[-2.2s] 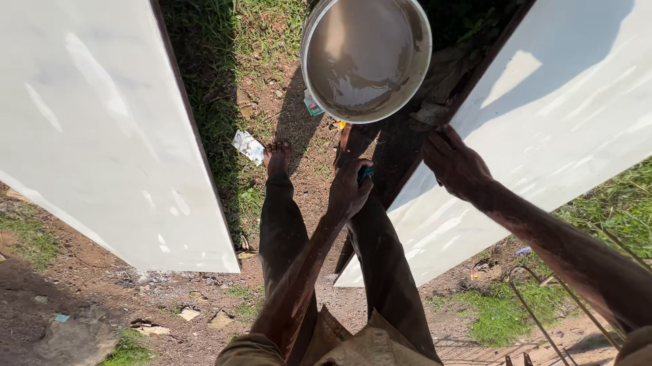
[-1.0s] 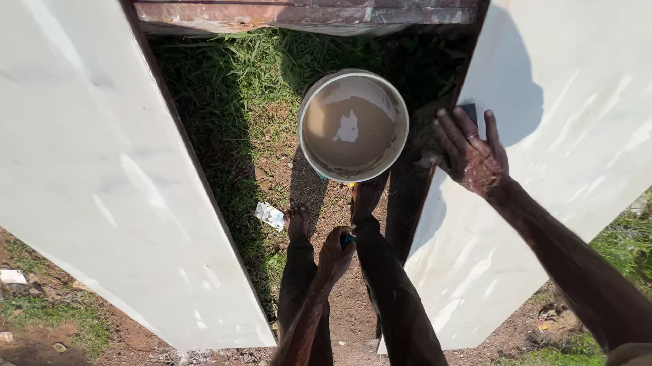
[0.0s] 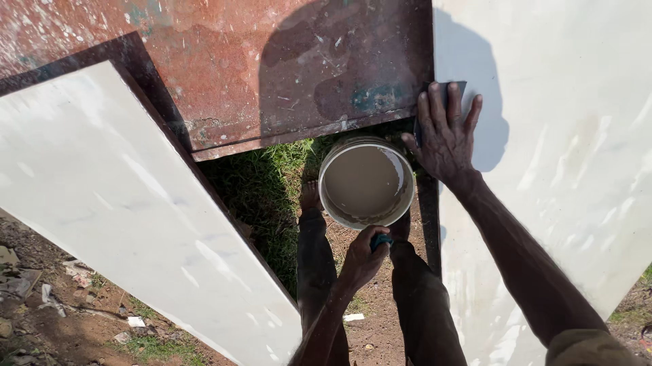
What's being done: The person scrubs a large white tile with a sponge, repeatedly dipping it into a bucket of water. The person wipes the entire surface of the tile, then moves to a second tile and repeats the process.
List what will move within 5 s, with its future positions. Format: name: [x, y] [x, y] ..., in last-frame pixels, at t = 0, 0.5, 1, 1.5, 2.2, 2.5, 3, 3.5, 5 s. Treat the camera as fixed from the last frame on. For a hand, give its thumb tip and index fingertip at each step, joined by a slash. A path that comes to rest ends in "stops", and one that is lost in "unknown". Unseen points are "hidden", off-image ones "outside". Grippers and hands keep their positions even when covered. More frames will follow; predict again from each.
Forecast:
teal sponge: [380, 241] [402, 197] [429, 143] [461, 77] [486, 118] [482, 299] [333, 180] [362, 197] [485, 267]
dark gray sandpaper piece: [448, 94] [435, 214] [426, 273] [412, 209] [413, 258] [423, 283] [408, 268] hidden hidden
right hand: [400, 121]/[423, 83] [391, 207]/[417, 196] [408, 270]/[429, 279] [431, 204]/[426, 228] [425, 249]/[411, 269] [424, 263]/[418, 287] [409, 269]/[410, 269] [434, 299]/[423, 310] [437, 328]/[422, 337]

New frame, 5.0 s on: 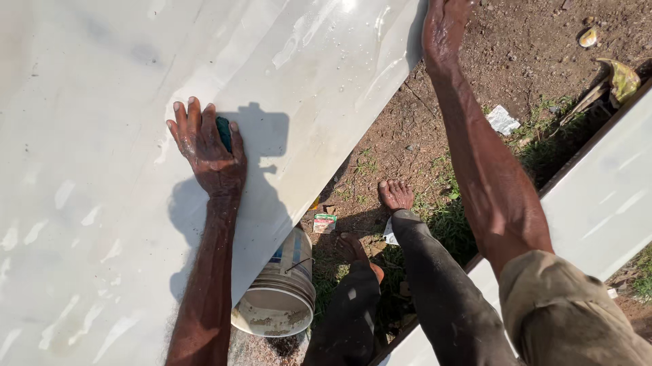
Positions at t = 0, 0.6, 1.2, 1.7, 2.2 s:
teal sponge: [223, 133] [220, 148] outside outside outside
left hand: [231, 122]/[213, 105] [229, 140]/[213, 121] outside outside outside
right hand: [409, 17]/outside outside outside unknown

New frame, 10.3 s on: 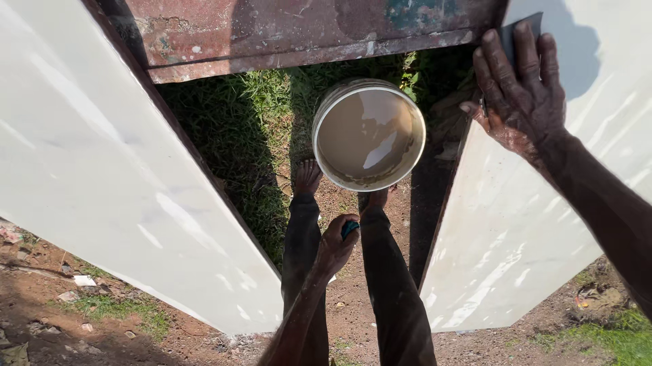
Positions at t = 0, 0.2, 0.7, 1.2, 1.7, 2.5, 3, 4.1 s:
teal sponge: [349, 229] [346, 220] [352, 217] [347, 212] [352, 213] [355, 211] [354, 218] [346, 215]
dark gray sandpaper piece: [521, 34] hidden hidden hidden hidden hidden hidden [465, 231]
left hand: [356, 230]/[354, 218] [355, 222]/[352, 210] [360, 217]/[357, 204] [356, 214]/[352, 202] [359, 212]/[355, 200] [362, 210]/[357, 197] [363, 219]/[359, 206] [354, 218]/[350, 207]
right hand: [468, 90]/[485, 31] [490, 29]/outside [527, 8]/outside outside [543, 27]/outside [572, 35]/outside [527, 94]/[500, 64] [470, 257]/[451, 233]

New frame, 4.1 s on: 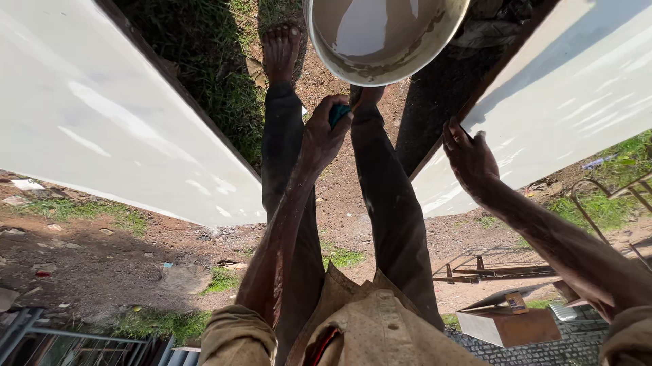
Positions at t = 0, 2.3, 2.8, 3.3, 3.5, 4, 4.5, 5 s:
teal sponge: [338, 113] outside hidden hidden hidden hidden hidden hidden
dark gray sandpaper piece: [466, 133] hidden hidden hidden outside [567, 86] [519, 95] [486, 86]

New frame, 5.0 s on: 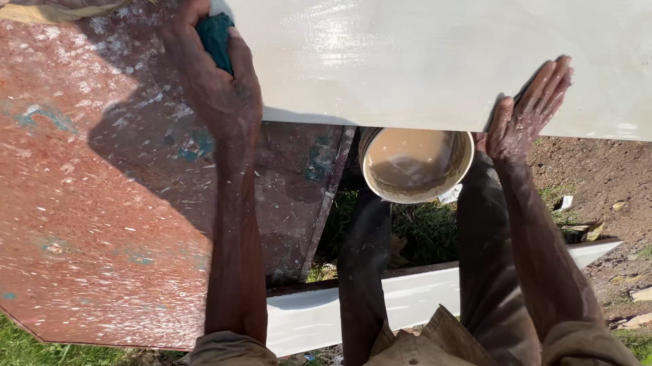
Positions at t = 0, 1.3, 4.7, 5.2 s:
teal sponge: [216, 41] [230, 48] [239, 79] [233, 63]
dark gray sandpaper piece: [532, 81] [583, 74] hidden outside
left hand: [206, 39]/[186, 18] [233, 38]/[214, 8] [252, 71]/[230, 51] [249, 59]/[217, 32]
right hand: [495, 93]/[541, 56] [531, 86]/[582, 67] unknown

